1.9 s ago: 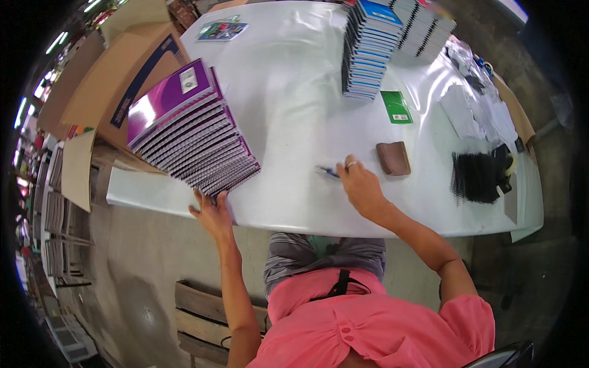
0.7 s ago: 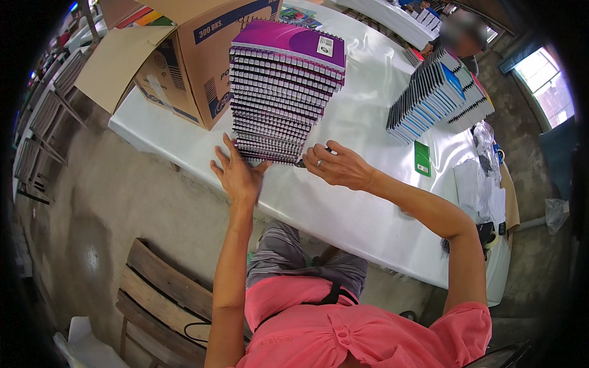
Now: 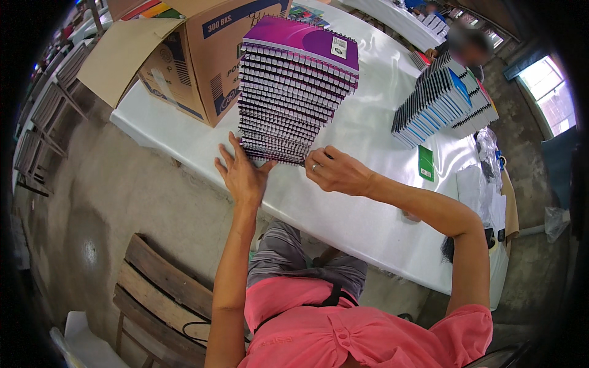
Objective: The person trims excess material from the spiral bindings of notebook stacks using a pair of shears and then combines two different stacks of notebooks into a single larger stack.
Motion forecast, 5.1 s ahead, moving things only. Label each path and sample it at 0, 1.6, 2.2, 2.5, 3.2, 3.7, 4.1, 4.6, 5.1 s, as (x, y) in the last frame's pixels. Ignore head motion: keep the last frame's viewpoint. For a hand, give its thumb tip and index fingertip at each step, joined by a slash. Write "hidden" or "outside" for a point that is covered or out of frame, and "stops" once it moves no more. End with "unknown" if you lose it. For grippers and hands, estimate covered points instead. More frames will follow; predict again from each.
blue-handled shears: (311, 161) (315, 159) (304, 163) (316, 158) (314, 162) (318, 157) (309, 160) (311, 156) (322, 155)
left hand: (272, 164)/(227, 135) (276, 161)/(223, 131) (277, 161)/(224, 133) (283, 156)/(224, 132) stops
right hand: (320, 172)/(314, 164) (332, 164)/(318, 153) (323, 177)/(325, 166) (335, 164)/(319, 152) (336, 172)/(327, 152) (331, 160)/(319, 151) (327, 172)/(319, 159) (326, 167)/(318, 154) (340, 159)/(326, 150)

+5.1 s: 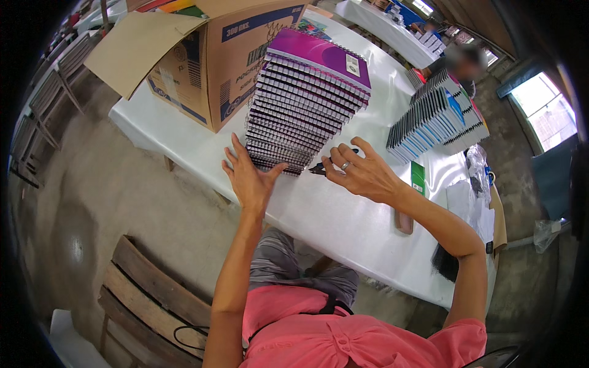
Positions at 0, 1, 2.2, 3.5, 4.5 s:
left hand: (288, 166)/(231, 138) (289, 165)/(229, 136) (293, 165)/(234, 135) (295, 160)/(235, 130) (303, 162)/(246, 130)

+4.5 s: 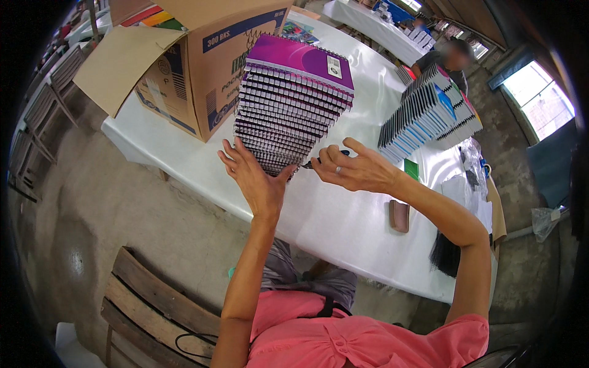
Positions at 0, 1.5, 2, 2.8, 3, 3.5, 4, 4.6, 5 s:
right hand: (337, 168)/(318, 160) (341, 168)/(327, 156) (336, 165)/(319, 157) (338, 166)/(318, 156) (335, 166)/(315, 157) (326, 183)/(327, 167) (344, 165)/(329, 155) (340, 169)/(324, 157) (343, 171)/(332, 161)

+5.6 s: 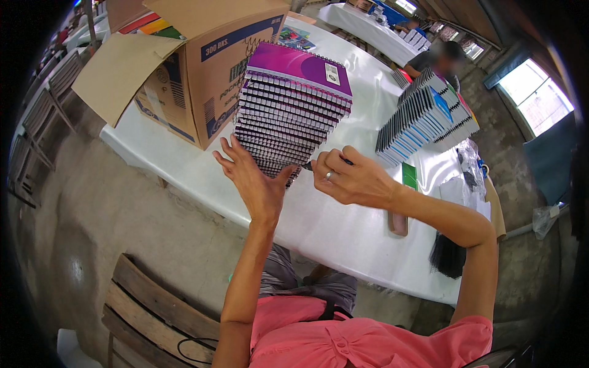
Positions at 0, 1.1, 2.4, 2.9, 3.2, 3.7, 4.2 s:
blue-handled shears: (315, 166) (316, 164) (334, 153) (326, 148) (318, 160) (330, 146) (329, 146)
left hand: (292, 168)/(229, 137) (293, 164)/(229, 133) (284, 131)/(212, 85) (334, 78)/(333, 65) (331, 84)/(329, 67) (330, 83)/(320, 59) (331, 81)/(321, 60)
right hand: (328, 180)/(323, 172) (334, 178)/(331, 170) (351, 160)/(339, 148) (342, 152)/(329, 148) (343, 173)/(340, 158) (348, 149)/(341, 148) (348, 151)/(342, 149)

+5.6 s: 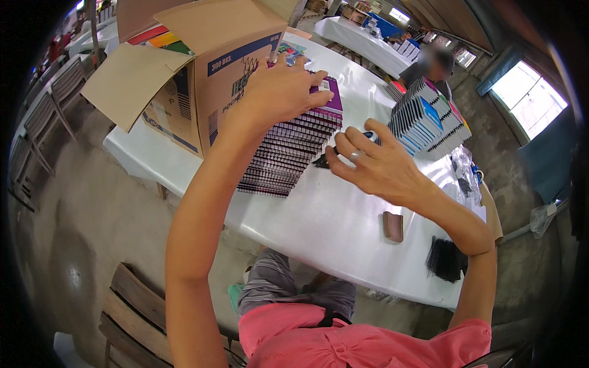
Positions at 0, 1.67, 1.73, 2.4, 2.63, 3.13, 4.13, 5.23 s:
blue-handled shears: (329, 158) (339, 152) (338, 150) (329, 147) (331, 146) (335, 153) (343, 149) (346, 141)
right hand: (347, 166)/(337, 156) (356, 160)/(349, 150) (357, 154)/(349, 147) (346, 157)/(337, 153) (346, 154)/(339, 152) (357, 154)/(352, 148) (363, 151)/(357, 142) (360, 140)/(356, 140)

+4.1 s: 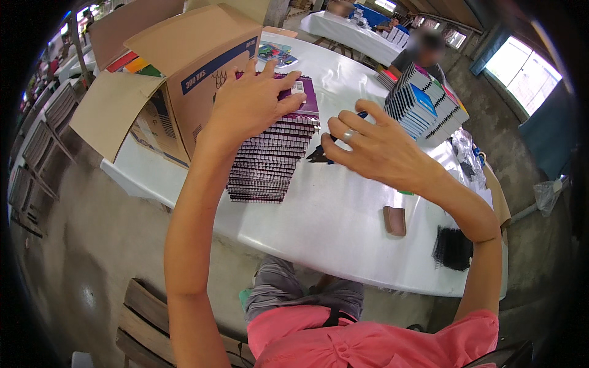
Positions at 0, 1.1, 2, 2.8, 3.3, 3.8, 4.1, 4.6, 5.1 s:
blue-handled shears: (327, 151) (327, 143) (333, 143) (324, 140) (329, 130) (331, 134) (332, 123) (327, 127) (341, 117)
right hand: (348, 150)/(340, 142) (343, 139)/(337, 141) (353, 145)/(345, 141) (352, 142)/(340, 128) (351, 126)/(337, 130) (353, 136)/(344, 132) (349, 120)/(348, 127) (350, 138)/(356, 134) (364, 109)/(349, 108)

